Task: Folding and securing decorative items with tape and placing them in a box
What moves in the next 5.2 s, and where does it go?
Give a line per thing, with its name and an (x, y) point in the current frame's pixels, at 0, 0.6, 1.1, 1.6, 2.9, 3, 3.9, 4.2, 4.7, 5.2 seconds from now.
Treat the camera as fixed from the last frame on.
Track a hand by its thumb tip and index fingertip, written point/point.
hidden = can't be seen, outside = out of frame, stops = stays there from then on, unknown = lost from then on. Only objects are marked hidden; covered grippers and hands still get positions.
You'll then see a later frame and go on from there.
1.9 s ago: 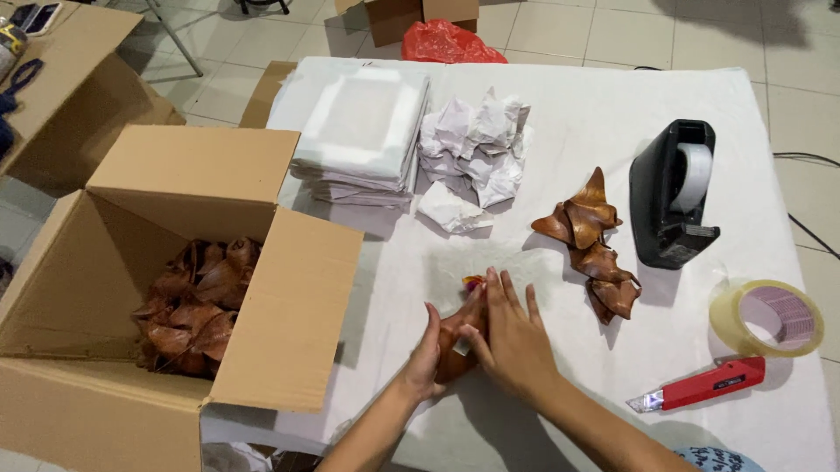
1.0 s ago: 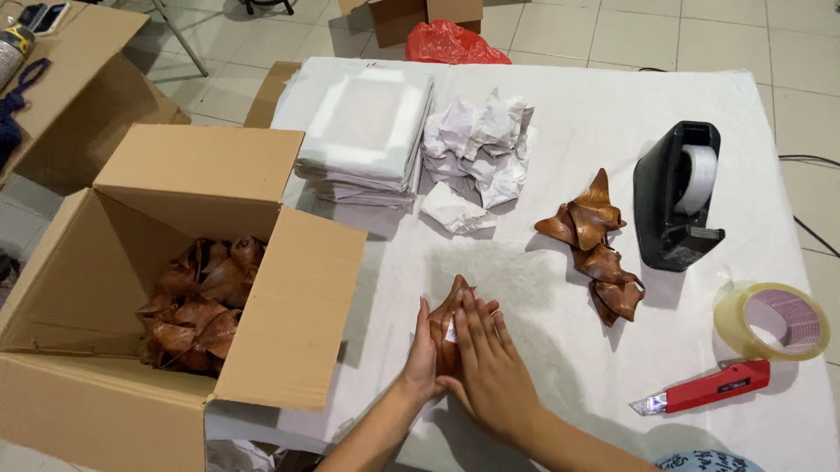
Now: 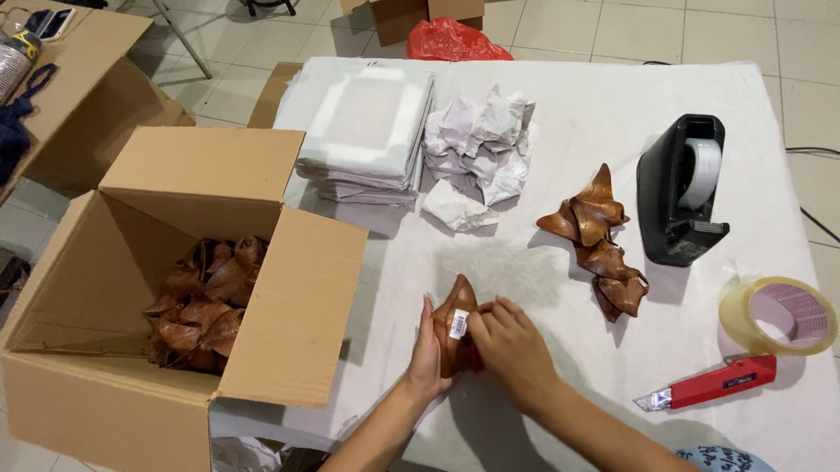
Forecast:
brown wooden ray-shaped ornament: (454, 324) (455, 326) (458, 327) (461, 327) (469, 303) (468, 296) (470, 308) (470, 301) (463, 333) (479, 343)
small red and green cloth: hidden (469, 321) (478, 324) hidden (452, 329) (462, 305) (453, 328) (461, 310) (483, 275) (491, 302)
left hand: (428, 294)/(472, 281) (424, 296)/(466, 276) (427, 296)/(471, 279) (431, 295)/(478, 283) (444, 297)/(487, 292) (443, 296)/(481, 285) (441, 296)/(470, 279) (445, 299)/(474, 281) (450, 302)/(473, 285) (469, 314)/(497, 302)
right hand: (477, 333)/(478, 330) (479, 323)/(483, 310) (492, 326)/(501, 324) (486, 307)/(484, 318) (469, 344)/(450, 316) (473, 359)/(445, 318) (457, 418)/(447, 343) (450, 386)/(451, 320) (471, 333)/(471, 283) (499, 298)/(497, 293)

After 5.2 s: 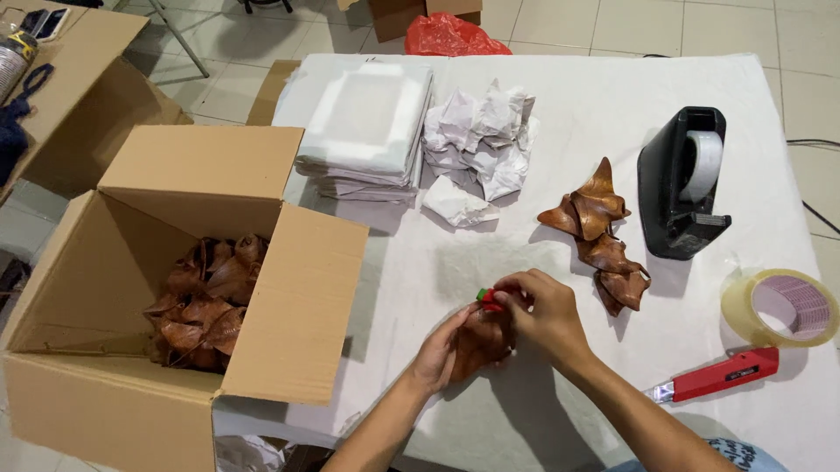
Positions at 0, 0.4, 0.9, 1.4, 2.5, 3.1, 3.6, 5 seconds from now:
brown wooden ray-shaped ornament: (479, 340) (482, 327) (471, 329) (468, 326) (469, 331) (466, 326) (472, 329) (463, 317)
small red and green cloth: (491, 299) (503, 270) (478, 302) hidden hidden (468, 320) (482, 300) (490, 315)
left hand: (469, 311)/(497, 299) (462, 303)/(490, 287) (460, 303)/(484, 284) (448, 296)/(488, 286) (451, 297)/(490, 283) (444, 296)/(479, 281) (446, 296)/(485, 284) (437, 302)/(472, 288)
right hand: (498, 294)/(496, 290) (517, 275)/(508, 266) (492, 311)/(473, 301) (472, 331)/(457, 322) (481, 317)/(467, 313) (483, 324)/(468, 316) (493, 302)/(482, 290) (470, 324)/(467, 308)

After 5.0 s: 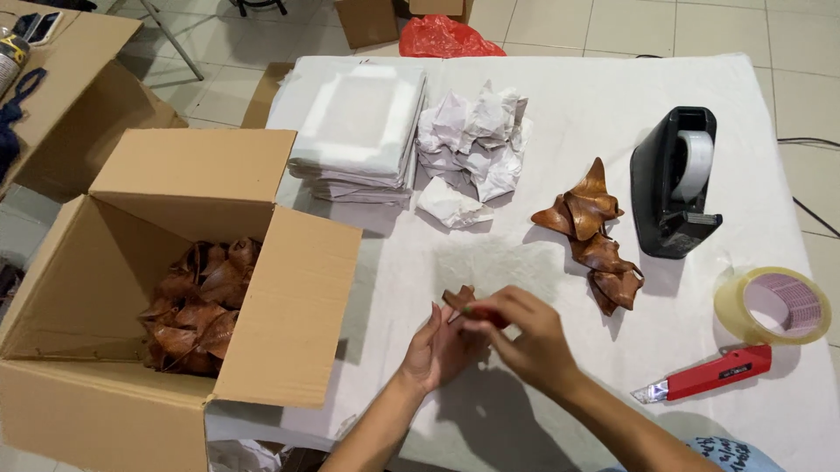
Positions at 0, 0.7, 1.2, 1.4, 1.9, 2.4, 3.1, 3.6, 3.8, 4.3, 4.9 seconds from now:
brown wooden ray-shaped ornament: (462, 319) (496, 311) (488, 296) (491, 282) (483, 307) (493, 317) (479, 317) (489, 303) (486, 307) (482, 316) (466, 329)
small red and green cloth: (488, 316) (532, 274) (521, 276) (516, 276) (504, 278) (519, 287) (482, 284) (481, 288) (483, 288) (480, 286) (464, 302)
left hand: (435, 303)/(471, 290) (473, 328)/(494, 315) (472, 323)/(490, 303) (467, 323)/(480, 305) (463, 314)/(486, 304) (477, 324)/(493, 315) (457, 307)/(479, 294) (464, 309)/(487, 301) (466, 313)/(486, 308) (462, 311)/(483, 295) (444, 307)/(482, 297)
right hand: (468, 326)/(465, 310) (517, 275)/(527, 253) (495, 322)/(472, 278) (477, 352)/(450, 305) (498, 300)/(488, 281) (497, 288)/(503, 282) (459, 354)/(467, 293) (464, 338)/(462, 303) (466, 331)/(461, 304) (457, 352)/(458, 301) (465, 333)/(453, 320)

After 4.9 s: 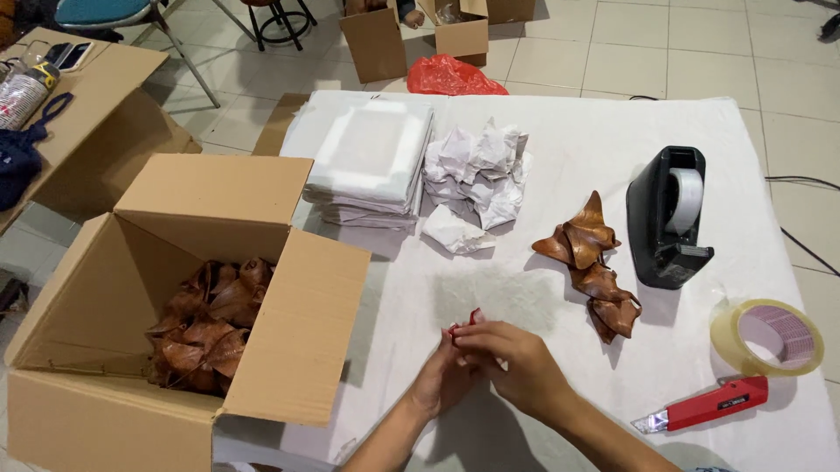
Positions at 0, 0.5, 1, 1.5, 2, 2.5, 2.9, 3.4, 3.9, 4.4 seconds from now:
brown wooden ray-shaped ornament: (467, 351) (498, 330) (490, 328) (503, 337) (514, 322) (620, 203) (577, 217) (589, 216) (566, 183) (566, 183)
small red and green cloth: (466, 324) (489, 314) (511, 305) (509, 300) (547, 283) (645, 232) (607, 244) (621, 233) (626, 232) (511, 332)
left hand: (445, 329)/(483, 320) (477, 349)/(492, 362) (474, 343)/(496, 350) (486, 351)/(502, 358) (474, 338)/(481, 369) (471, 338)/(480, 366) (472, 336)/(481, 363) (471, 336)/(482, 361) (490, 354)/(500, 374) (449, 376)/(463, 379)
right hand: (467, 354)/(455, 341) (493, 319)/(495, 310) (498, 315)/(496, 291) (507, 302)/(500, 280) (540, 285)/(534, 279) (639, 234)/(643, 221) (605, 249)/(600, 234) (613, 247)/(630, 215) (619, 246)/(632, 213) (512, 325)/(518, 332)

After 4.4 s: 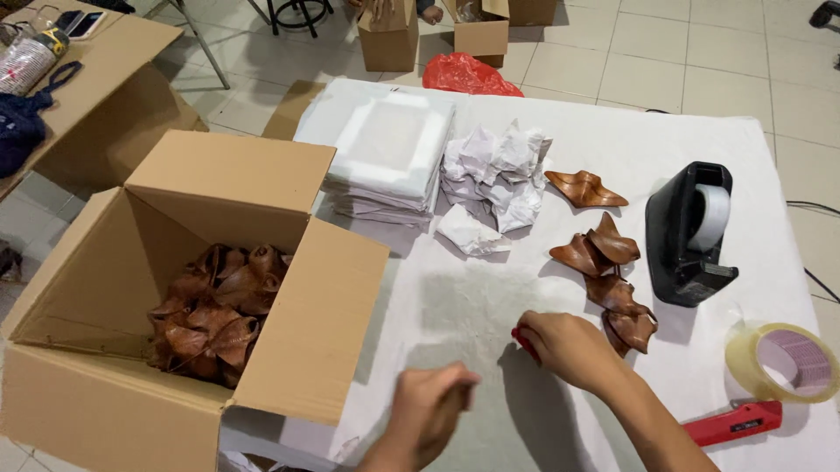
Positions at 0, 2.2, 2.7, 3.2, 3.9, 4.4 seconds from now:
small red and green cloth: (524, 341) (541, 359) (536, 368) (515, 328) (497, 343) (488, 321)
brown wooden ray-shaped ornament: hidden hidden (509, 418) (491, 370) (484, 346) (483, 342)
left hand: (462, 382)/(477, 386) (179, 233)/(184, 233) (464, 426)/(465, 422) (485, 360)/(473, 363) (478, 348)/(472, 342) (472, 352)/(475, 334)
right hand: (526, 334)/(531, 341) (536, 356)/(542, 355) (541, 366)/(539, 362) (535, 338)/(517, 312) (487, 391)/(498, 339) (483, 369)/(491, 321)

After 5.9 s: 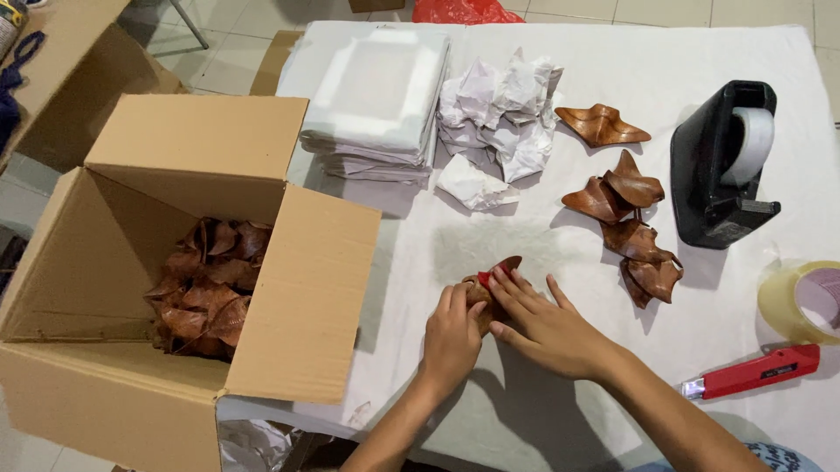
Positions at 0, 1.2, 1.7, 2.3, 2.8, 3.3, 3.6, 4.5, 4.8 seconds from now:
small red and green cloth: (486, 278) (494, 309) (501, 270) (498, 312) (478, 275) (495, 306) (492, 273) (499, 295) (506, 267)
right hand: (487, 329)/(486, 285) (496, 355)/(495, 301) (493, 323)/(503, 267) (498, 369)/(500, 315) (473, 329)/(478, 274) (496, 361)/(495, 301) (489, 327)/(496, 270) (489, 350)/(500, 294) (483, 326)/(509, 269)

